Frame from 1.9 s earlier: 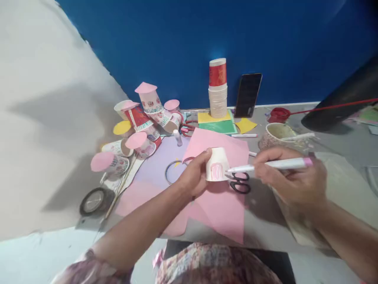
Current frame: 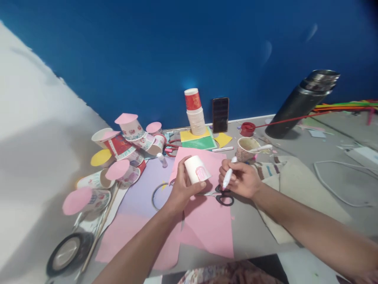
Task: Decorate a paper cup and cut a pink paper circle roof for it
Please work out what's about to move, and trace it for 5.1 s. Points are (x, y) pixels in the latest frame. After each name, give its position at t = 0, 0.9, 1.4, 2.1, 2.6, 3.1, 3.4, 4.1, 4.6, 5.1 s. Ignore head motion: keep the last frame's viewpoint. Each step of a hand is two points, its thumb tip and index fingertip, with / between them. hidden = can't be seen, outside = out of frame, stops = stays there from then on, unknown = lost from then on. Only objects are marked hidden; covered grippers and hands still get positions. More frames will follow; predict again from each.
white paper cup with pink drawings: (197, 170) (198, 170) (197, 172) (201, 173) (201, 173) (202, 171) (203, 172) (204, 175) stops
white marker with pink end: (229, 174) (226, 167) (227, 182) (229, 156) (234, 157) (236, 148) (228, 154) (235, 158) stops
left hand: (206, 182)/(192, 159) (208, 180)/(192, 159) (207, 184)/(192, 160) (209, 187)/(196, 159) (207, 188)/(199, 160) (207, 187)/(201, 161) (206, 189)/(202, 161) (205, 194)/(205, 164) stops
right hand: (226, 165)/(233, 174) (225, 159)/(229, 165) (224, 172)/(230, 180) (227, 149)/(229, 155) (227, 154)/(227, 160) (235, 144)/(227, 149) (220, 154)/(216, 152) (227, 157)/(225, 163) stops

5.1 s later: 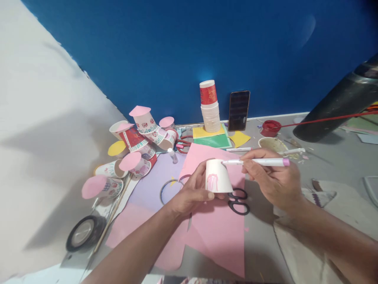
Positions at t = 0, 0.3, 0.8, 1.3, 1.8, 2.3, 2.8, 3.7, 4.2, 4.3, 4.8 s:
white marker with pink end: (256, 162) (256, 162) (256, 162) (256, 163) (256, 164) (259, 161) (258, 161) (263, 160) (263, 160) (263, 161) (264, 164)

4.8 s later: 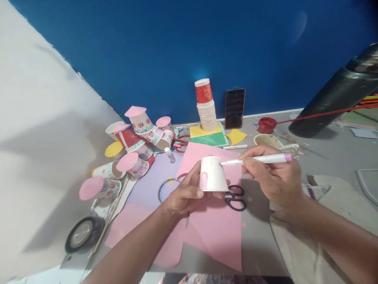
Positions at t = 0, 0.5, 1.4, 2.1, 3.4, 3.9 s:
left hand: (206, 197)/(216, 163) (211, 198)/(219, 164) (209, 197)/(218, 164) (212, 200)/(220, 164) stops

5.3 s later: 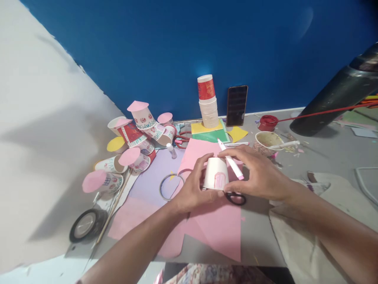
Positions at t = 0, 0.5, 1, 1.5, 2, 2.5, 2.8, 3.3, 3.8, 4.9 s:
white paper cup with pink drawings: (216, 174) (212, 164) (216, 164) (215, 163) (211, 162) (212, 163) (213, 163) stops
white marker with pink end: (231, 161) (250, 153) (248, 157) (239, 167) (251, 165) (250, 166) (250, 166) (250, 166) (250, 167) (252, 165)
left hand: (227, 195)/(214, 156) (200, 167)/(204, 154) (197, 156)/(205, 160) (222, 177)/(207, 154) (215, 179)/(204, 154) (217, 179)/(204, 154) (218, 180)/(205, 154) (221, 182)/(206, 154) (222, 181)/(206, 154) (225, 185)/(207, 155)
right hand: (223, 184)/(218, 157) (238, 155)/(235, 148) (235, 157)/(234, 153) (229, 166)/(224, 166) (235, 163)/(235, 167) (233, 165)/(233, 169) (233, 165)/(233, 170) (234, 165)/(233, 170) stops

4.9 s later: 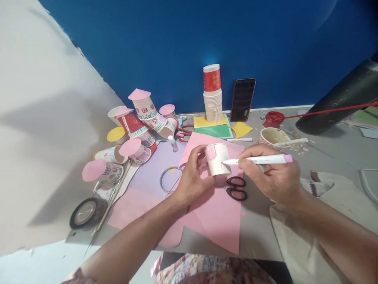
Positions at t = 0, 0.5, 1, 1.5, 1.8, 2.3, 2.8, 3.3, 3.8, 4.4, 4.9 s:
white marker with pink end: (258, 160) (265, 157) (267, 156) (268, 160) (269, 160) (260, 165) (269, 160) (266, 161) (265, 162) (273, 157) (268, 160)
right hand: (241, 159)/(240, 164) (246, 155)/(246, 161) (248, 155)/(247, 160) (248, 158)/(249, 165) (249, 159)/(249, 166) (244, 164)/(242, 170) (250, 159)/(250, 167) (248, 160)/(248, 167) (246, 161)/(247, 167) (252, 155)/(253, 163) (248, 159)/(249, 165)

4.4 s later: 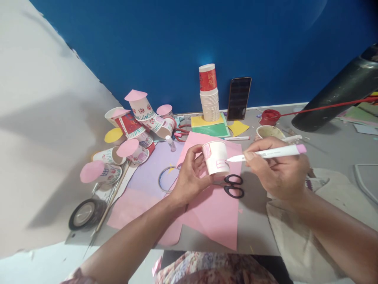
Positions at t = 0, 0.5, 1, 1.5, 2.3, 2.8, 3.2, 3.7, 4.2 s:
white paper cup with pink drawings: (216, 158) (217, 160) (215, 159) (216, 158) (205, 171) (209, 187) (214, 163) (212, 166) (216, 169)
white marker with pink end: (266, 154) (262, 156) (261, 158) (266, 154) (248, 155) (227, 172) (232, 154) (263, 140) (261, 150)
left hand: (225, 177)/(206, 151) (224, 178)/(208, 151) (224, 176)/(206, 151) (224, 177)/(207, 151) (187, 163)/(220, 158) (214, 166)/(231, 182) (210, 192)/(209, 140) (217, 181)/(207, 151) (222, 184)/(212, 156)
right hand: (247, 153)/(248, 160) (243, 156)/(243, 162) (243, 158)/(244, 165) (247, 153)/(246, 158) (230, 167)/(230, 148) (221, 220)/(211, 163) (221, 182)/(218, 143) (252, 139)/(242, 135) (248, 146)/(241, 154)

